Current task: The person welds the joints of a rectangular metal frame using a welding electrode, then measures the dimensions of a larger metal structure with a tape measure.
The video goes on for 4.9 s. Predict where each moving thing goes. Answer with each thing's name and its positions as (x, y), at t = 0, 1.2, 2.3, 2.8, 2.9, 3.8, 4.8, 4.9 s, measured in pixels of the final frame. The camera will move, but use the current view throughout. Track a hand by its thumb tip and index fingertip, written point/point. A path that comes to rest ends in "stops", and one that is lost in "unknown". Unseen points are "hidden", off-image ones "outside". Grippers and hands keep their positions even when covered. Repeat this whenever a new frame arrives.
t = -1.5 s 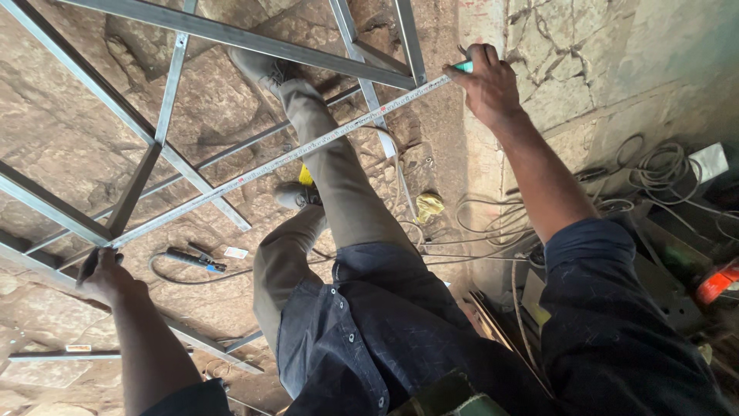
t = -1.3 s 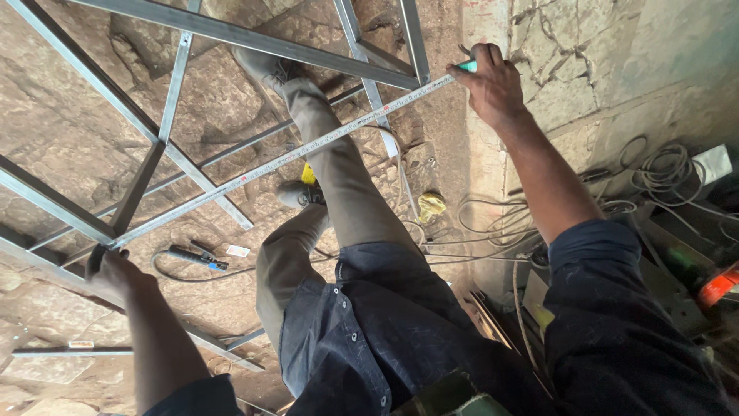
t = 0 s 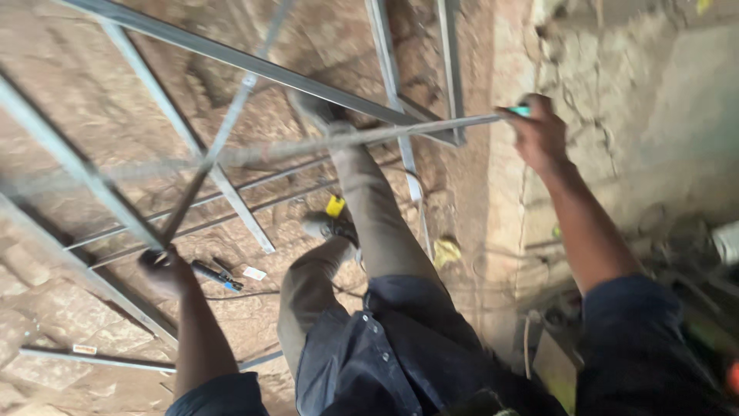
teal tape measure: (522, 111) outside (482, 134) (244, 322) (208, 337) (102, 287) (56, 41) (78, 41)
left hand: (168, 243)/(152, 248) (190, 258)/(169, 266) (224, 334)/(197, 340) outside outside (86, 265)/(94, 255) (78, 44)/(68, 46) (104, 35)/(97, 37)
right hand: (519, 126)/(499, 111) outside (473, 150)/(455, 137) (252, 330)/(227, 333) (221, 346)/(195, 351) (94, 323)/(76, 271) (77, 226)/(88, 205) (71, 226)/(80, 204)

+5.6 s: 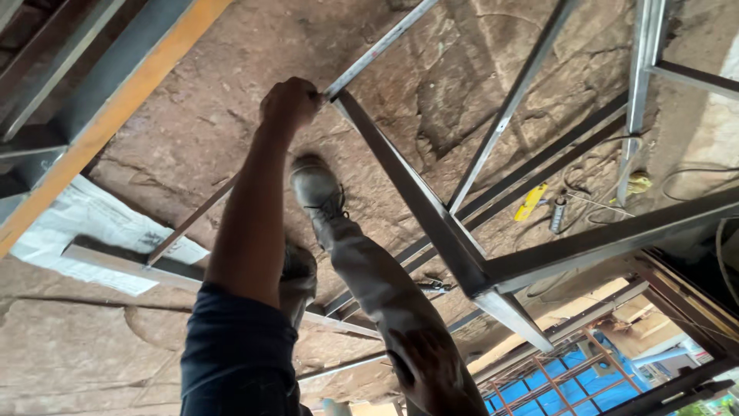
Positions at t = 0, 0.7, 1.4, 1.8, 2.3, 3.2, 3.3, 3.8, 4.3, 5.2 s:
teal tape measure: (312, 102) (319, 95) (306, 107) (272, 255) (445, 341) (495, 216) (497, 216) (492, 201) (494, 181) (490, 177)
left hand: (322, 98)/(315, 99) (331, 92)/(324, 91) (317, 107)/(308, 108) (286, 246)/(286, 239) (464, 325)/(457, 318) (474, 278)/(473, 271) (468, 274)/(466, 267) (460, 253)/(460, 247) (475, 250)/(473, 241) (466, 254)/(464, 245)
right hand: (394, 357)/(395, 332) (387, 350)/(386, 323) (374, 337)/(372, 316) (325, 340)/(343, 308) (432, 344)/(456, 322) (493, 218)/(493, 211) (497, 214)/(498, 206) (492, 202)/(491, 195) (492, 182)/(495, 174) (486, 181)/(492, 170)

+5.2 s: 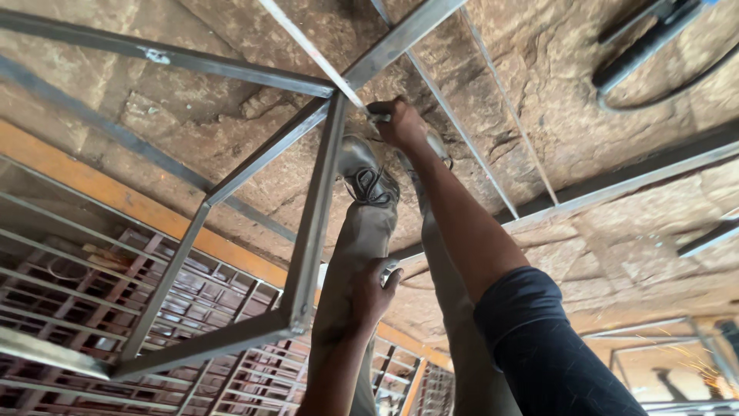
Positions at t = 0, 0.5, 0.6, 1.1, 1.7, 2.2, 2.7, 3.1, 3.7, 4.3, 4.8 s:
teal tape measure: (380, 111) (409, 120) (416, 117) (477, 187) (445, 219) (461, 224) (451, 211) (457, 215) (397, 304) (290, 317) (271, 282)
left hand: (401, 271)/(394, 263) (406, 290)/(398, 281) (408, 289)/(400, 281) (386, 298)/(379, 293) (386, 322)/(378, 313) (387, 321)/(380, 311) (395, 320)/(389, 312) (400, 319)/(393, 310) (392, 282)/(388, 276) (286, 317)/(291, 311) (272, 282)/(276, 280)
right hand: (380, 125)/(367, 108) (398, 126)/(398, 116) (410, 125)/(407, 114) (465, 190)/(470, 168) (437, 223)/(441, 204) (446, 223)/(456, 202) (444, 219)/(448, 199) (448, 224)/(451, 204) (393, 318)/(392, 302) (452, 342)/(438, 301) (487, 307)/(478, 272)

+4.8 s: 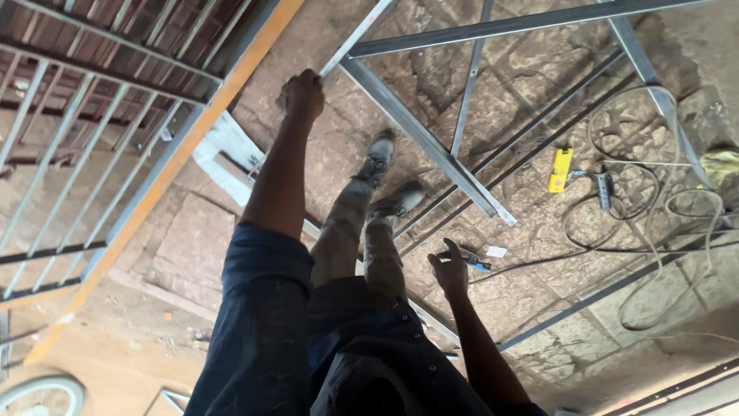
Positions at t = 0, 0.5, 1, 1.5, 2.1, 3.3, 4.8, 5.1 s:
teal tape measure: (313, 81) (312, 74) (314, 76) (314, 75) (360, 137) (434, 203) (454, 185) (443, 193)
left hand: (318, 82)/(315, 85) (319, 73)/(312, 75) (320, 75)/(314, 76) (321, 76)/(314, 78) (368, 134)/(363, 137) (451, 196)/(438, 197) (464, 184)/(455, 183) (454, 191)/(447, 185)
right hand: (429, 259)/(445, 240) (440, 258)/(453, 241) (456, 237)/(474, 224) (471, 229)/(500, 201) (459, 223)/(491, 208) (447, 270)/(477, 263) (439, 273)/(462, 268) (436, 284)/(459, 278)

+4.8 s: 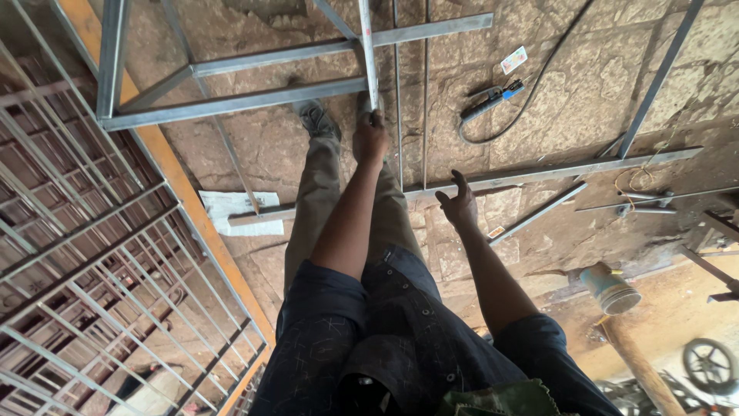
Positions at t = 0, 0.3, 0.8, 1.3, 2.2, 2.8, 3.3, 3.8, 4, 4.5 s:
teal tape measure: (374, 120) (368, 139) (238, 189) (292, 183) (422, 168) (219, 230) (190, 277) (157, 265) hidden hidden
left hand: (378, 112)/(375, 115) (371, 130)/(366, 128) (290, 121)/(260, 118) unknown
right hand: (437, 195)/(454, 171) (441, 207)/(458, 183) (468, 220)/(476, 208) (419, 200)/(419, 193) (526, 159)/(530, 138) (561, 122)/(534, 110) (464, 148)/(443, 149) (409, 224)/(406, 217) (401, 251)/(402, 243) (393, 257)/(397, 248)

